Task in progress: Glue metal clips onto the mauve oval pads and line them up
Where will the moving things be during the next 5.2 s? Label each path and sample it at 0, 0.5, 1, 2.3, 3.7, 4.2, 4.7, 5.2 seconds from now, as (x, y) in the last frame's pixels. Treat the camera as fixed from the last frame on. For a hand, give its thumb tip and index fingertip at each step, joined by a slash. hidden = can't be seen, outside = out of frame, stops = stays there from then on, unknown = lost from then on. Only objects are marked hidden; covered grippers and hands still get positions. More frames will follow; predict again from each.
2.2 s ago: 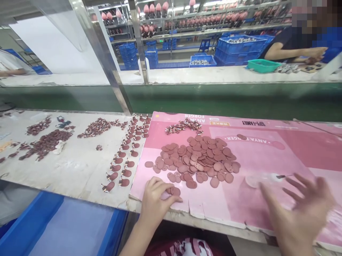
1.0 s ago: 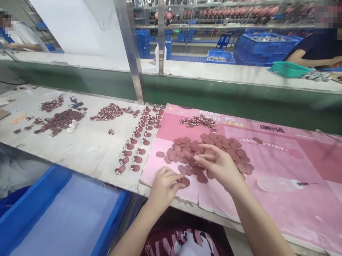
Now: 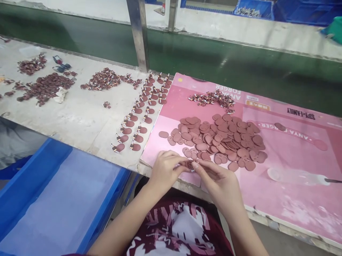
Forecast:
mauve oval pad: (188, 164) (188, 164) (189, 164) (186, 164) (189, 165) (179, 113) (166, 108) (166, 108)
small metal clip: (193, 166) (192, 163) (192, 162) (189, 162) (191, 166) (175, 109) (160, 106) (162, 105)
left hand: (185, 164)/(191, 161) (184, 166)/(191, 162) (185, 167)/(191, 162) (184, 167)/(190, 164) (190, 170)/(191, 161) (173, 152)/(185, 148) (170, 155)/(184, 150) (170, 154)/(184, 151)
right hand: (192, 165)/(190, 162) (193, 164)/(191, 163) (194, 165)/(190, 163) (191, 163)/(188, 163) (192, 164)/(189, 165) (176, 109)/(176, 113) (161, 106)/(162, 108) (163, 108)/(164, 108)

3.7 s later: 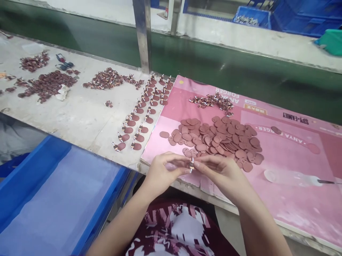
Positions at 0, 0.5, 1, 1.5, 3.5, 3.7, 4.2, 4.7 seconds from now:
mauve oval pad: (189, 164) (181, 112) (167, 108) (168, 108) (166, 108) (167, 108) (167, 112) (170, 106)
small metal clip: (192, 165) (177, 107) (162, 105) (163, 105) (163, 104) (163, 104) (165, 108) (165, 104)
left hand: (190, 170)/(192, 160) (174, 152)/(185, 147) (170, 154)/(185, 149) (170, 153)/(184, 151) (171, 149)/(182, 148) stops
right hand: (193, 162)/(189, 164) (178, 110)/(177, 113) (163, 107)/(163, 108) (165, 108)/(165, 109) (163, 110)/(159, 112) (165, 109)/(157, 109) (164, 118)/(167, 110) (163, 111)/(162, 108)

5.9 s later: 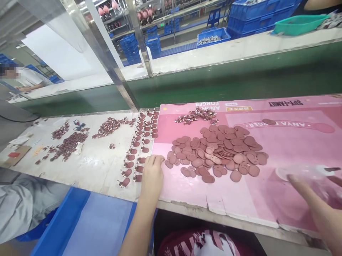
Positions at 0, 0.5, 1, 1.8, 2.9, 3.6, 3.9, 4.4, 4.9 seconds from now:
clear glue bottle: (301, 174) (282, 177) (261, 180) (225, 184) (220, 183) (221, 184) stops
mauve oval pad: (160, 160) (189, 176) (189, 189) (192, 184) stops
left hand: (159, 160)/(165, 160) (189, 183)/(197, 179) (189, 191)/(196, 189) (197, 191)/(194, 180) stops

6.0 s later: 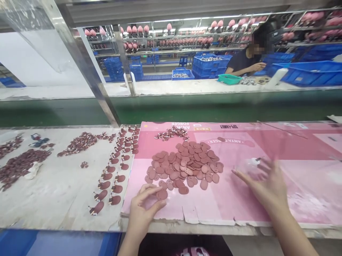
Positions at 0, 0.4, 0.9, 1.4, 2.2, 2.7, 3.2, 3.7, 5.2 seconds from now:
small metal clip: hidden hidden (185, 141) (179, 182) (169, 192) (169, 192) (169, 193) (169, 193) (167, 195)
left hand: (166, 200)/(162, 190) (165, 196)/(164, 186) (167, 201)/(168, 191) (169, 203)/(169, 190) (170, 202)/(168, 189) (170, 201)/(170, 190) (168, 200)/(171, 191) (166, 201)/(170, 191) (166, 202)/(170, 198)

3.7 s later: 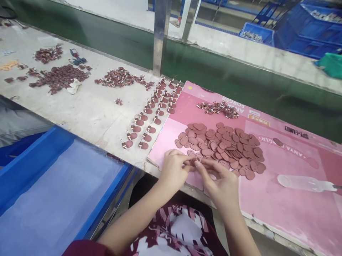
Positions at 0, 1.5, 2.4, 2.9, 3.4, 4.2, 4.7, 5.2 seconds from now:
mauve oval pad: (193, 162) (191, 163) (195, 162) (190, 166) (185, 167) (189, 169) (208, 181) (216, 186)
small metal clip: (197, 160) (195, 161) (204, 154) (190, 152) (192, 151) (212, 160) (227, 181) (229, 187)
left hand: (190, 165)/(197, 159) (188, 166)/(196, 165) (199, 169)/(198, 157) (191, 173)/(193, 161) (186, 174)/(188, 164) (189, 175)/(193, 165) (208, 187)/(219, 175) (213, 191)/(228, 187)
right hand: (196, 163)/(197, 162) (194, 162)/(195, 165) (210, 153)/(204, 157) (207, 152)/(203, 155) (193, 152)/(192, 152) (209, 162)/(209, 157) (224, 184)/(227, 177) (226, 192)/(228, 184)

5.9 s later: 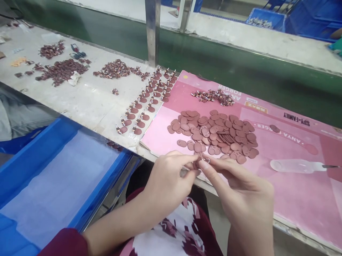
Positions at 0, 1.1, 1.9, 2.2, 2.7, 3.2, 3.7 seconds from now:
mauve oval pad: (197, 164) (196, 160) (204, 158) (207, 159) (202, 160) (201, 160) (205, 158)
small metal clip: (203, 161) (201, 156) (209, 154) (212, 157) (206, 158) (204, 156) (208, 154)
left hand: (194, 168)/(205, 165) (197, 164)/(205, 170) (210, 165)/(215, 160) (211, 167)/(215, 157) (207, 167)/(214, 160) (205, 167)/(213, 161) (210, 166)/(217, 157)
right hand: (202, 167)/(204, 160) (198, 160)/(202, 157) (206, 156)/(210, 155) (216, 153)/(211, 158) (206, 158)/(204, 161) (205, 158)/(203, 162) (208, 156)/(208, 158)

